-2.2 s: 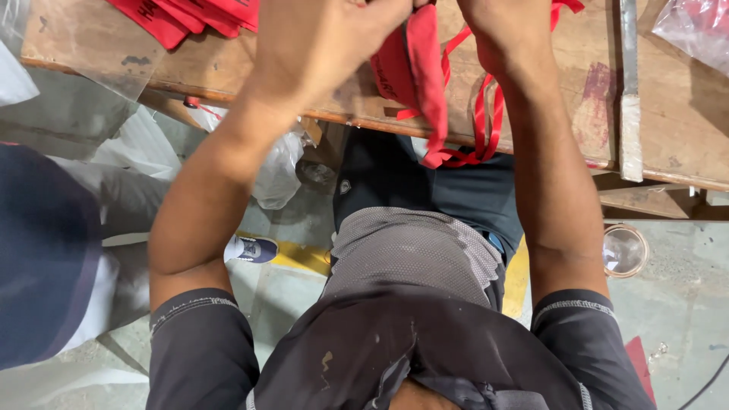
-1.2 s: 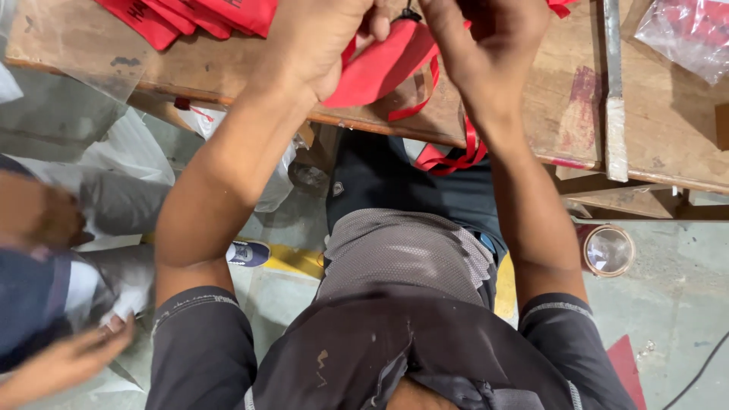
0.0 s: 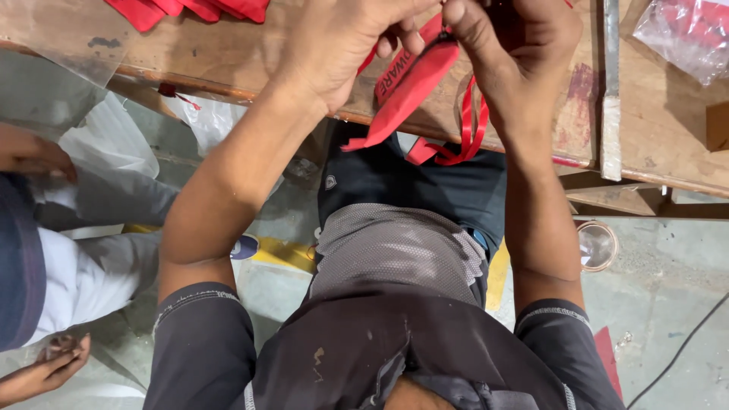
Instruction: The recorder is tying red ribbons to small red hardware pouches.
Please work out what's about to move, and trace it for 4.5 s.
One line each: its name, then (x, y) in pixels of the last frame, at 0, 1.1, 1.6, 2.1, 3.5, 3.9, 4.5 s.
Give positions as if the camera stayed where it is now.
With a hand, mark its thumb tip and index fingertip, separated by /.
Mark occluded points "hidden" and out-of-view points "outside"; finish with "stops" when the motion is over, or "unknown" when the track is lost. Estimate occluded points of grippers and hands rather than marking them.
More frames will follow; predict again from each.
red zippered hardware pouch: (408, 82) (412, 85) (393, 87) (387, 83) hidden hidden hidden
long knife with taped handle: (612, 85) (612, 85) (612, 85) (612, 85) hidden (623, 89) (542, 156)
long red ribbon: (368, 59) outside outside outside outside (372, 110) (384, 169)
right hand: (459, 1)/(466, 5) outside outside (433, 7)/outside unknown

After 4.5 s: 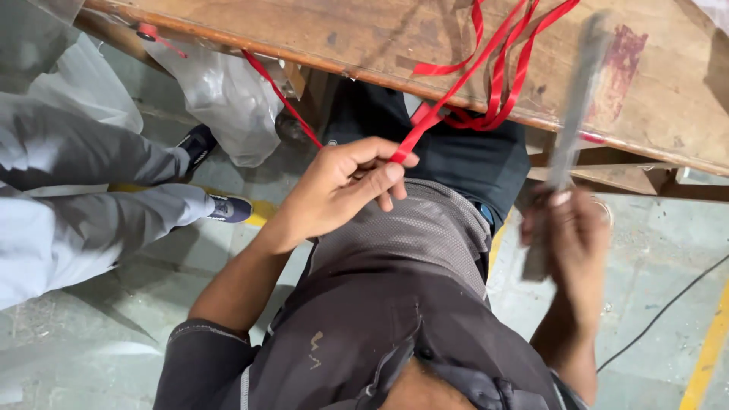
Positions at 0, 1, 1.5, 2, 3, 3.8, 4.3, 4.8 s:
long knife with taped handle: (566, 148) (415, 173) (458, 143) (465, 154) (486, 186) (704, 81) hidden hidden
long red ribbon: (401, 154) (414, 176) (429, 165) (462, 132) (431, 121) (368, 98) (310, 130) (330, 154)
left hand: (397, 171)/(411, 164) (410, 194)/(405, 152) (424, 178)/(431, 160) (441, 144)/(442, 139) (431, 118)/(423, 112) (353, 109)/(348, 80) (290, 143)/(289, 132) (396, 176)/(407, 167)
right hand: (563, 196)/(543, 195) (459, 238)/(447, 210) (482, 198)/(473, 179) unknown

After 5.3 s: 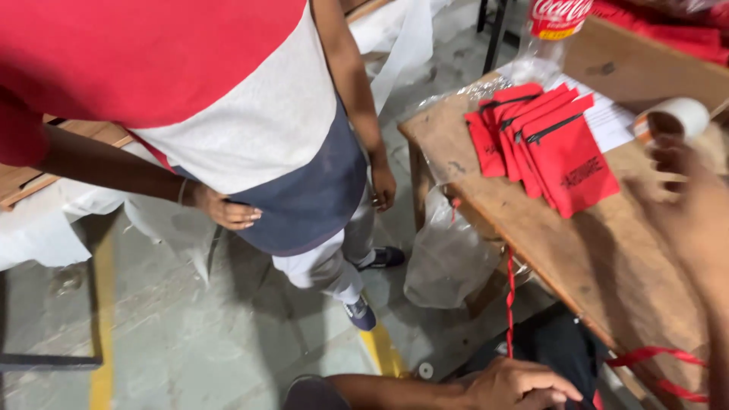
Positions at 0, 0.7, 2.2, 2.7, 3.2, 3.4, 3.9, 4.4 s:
red zippered hardware pouch: (569, 163) (623, 153) (605, 237) (605, 237) (607, 247) (601, 249) (594, 246) (599, 251)
long red ribbon: (510, 313) (508, 302) (519, 287) (538, 294) (570, 360) (568, 348) (556, 355) (567, 336)
left hand: (558, 394)/(567, 396) (556, 393)/(570, 390) (559, 331)/(571, 318) (594, 354)/(599, 341) (591, 313)/(598, 308) (577, 309)/(575, 301) (557, 300)/(571, 292) (561, 305)/(570, 299)

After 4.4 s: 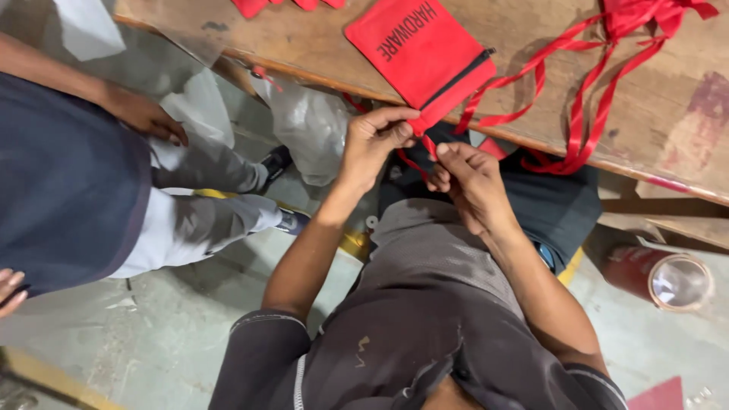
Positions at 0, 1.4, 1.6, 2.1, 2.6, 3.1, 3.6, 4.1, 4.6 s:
red zippered hardware pouch: (421, 52) (420, 56) (419, 53) (421, 55) (422, 58) (426, 48) (422, 59) (419, 67) (380, 200)
long red ribbon: (424, 154) (423, 146) (425, 146) (422, 158) (418, 140) (419, 132) (368, 135) (388, 130) (389, 153)
left hand: (410, 128)/(416, 116) (414, 139)/(416, 116) (412, 137)/(414, 115) (414, 138)/(415, 117) (414, 139)/(416, 119) (401, 132)/(398, 116) (415, 150)/(417, 124) (381, 149)/(398, 150) (344, 148)/(364, 151)
right hand: (445, 147)/(437, 162) (430, 140)/(445, 132) (430, 150)/(444, 134) (433, 145)/(448, 130) (424, 145)/(440, 130) (419, 143)/(425, 114) (405, 141)/(407, 131) (416, 129)/(406, 105) (422, 147)/(407, 149)

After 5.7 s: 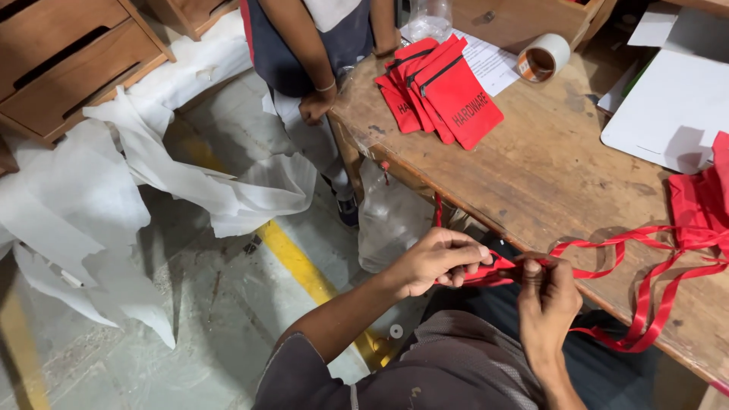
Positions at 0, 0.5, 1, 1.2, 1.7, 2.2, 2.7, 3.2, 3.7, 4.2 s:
red zippered hardware pouch: (484, 271) (476, 285) (479, 303) (480, 315) (473, 243) (478, 299) (498, 280) (482, 289) (495, 284) (496, 266)
left hand: (480, 253)/(486, 263) (486, 254)/(494, 262) (503, 283)/(504, 292) (502, 287)/(501, 283) (504, 284)/(513, 267) (509, 274)/(504, 264) (497, 259)/(503, 265) (484, 257)/(491, 263) (506, 279)/(513, 283) (512, 289)/(512, 279)
right hand: (529, 260)/(529, 263) (524, 265)/(525, 267) (517, 274)/(518, 266) (515, 268)/(508, 267) (518, 264)/(505, 268) (509, 275)/(502, 270) (508, 276)/(515, 261) (536, 271)/(539, 267) (523, 279)/(521, 265) (521, 274)/(513, 268)

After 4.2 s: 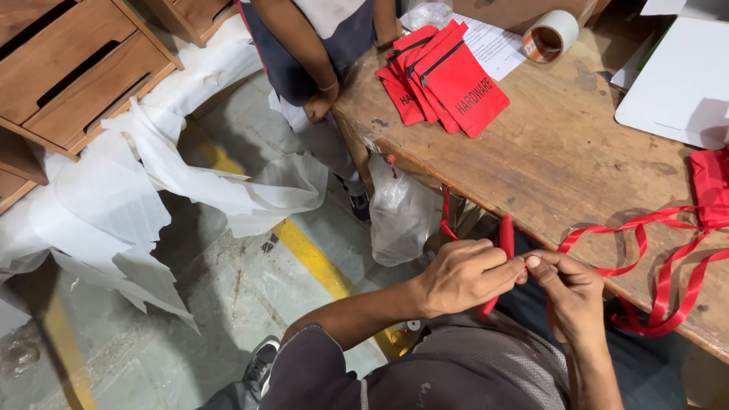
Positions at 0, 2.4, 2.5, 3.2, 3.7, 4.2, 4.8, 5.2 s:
red zippered hardware pouch: (501, 256) (584, 124) stops
long knife with taped handle: hidden outside outside (654, 304) (581, 324) (503, 276) (485, 279) (533, 273)
long red ribbon: (524, 264) (499, 252) (503, 259) (543, 286) (486, 255) (502, 277) (502, 273) (525, 274)
left hand: (521, 278)/(520, 268) (488, 264)/(495, 249) (499, 273)/(500, 273) (530, 309)/(527, 305) (480, 267)/(480, 269) (489, 285)/(484, 295) (501, 280)/(502, 236) (522, 273)/(519, 262)
right hand: (533, 263)/(524, 256) (650, 169)/(642, 154) outside unknown

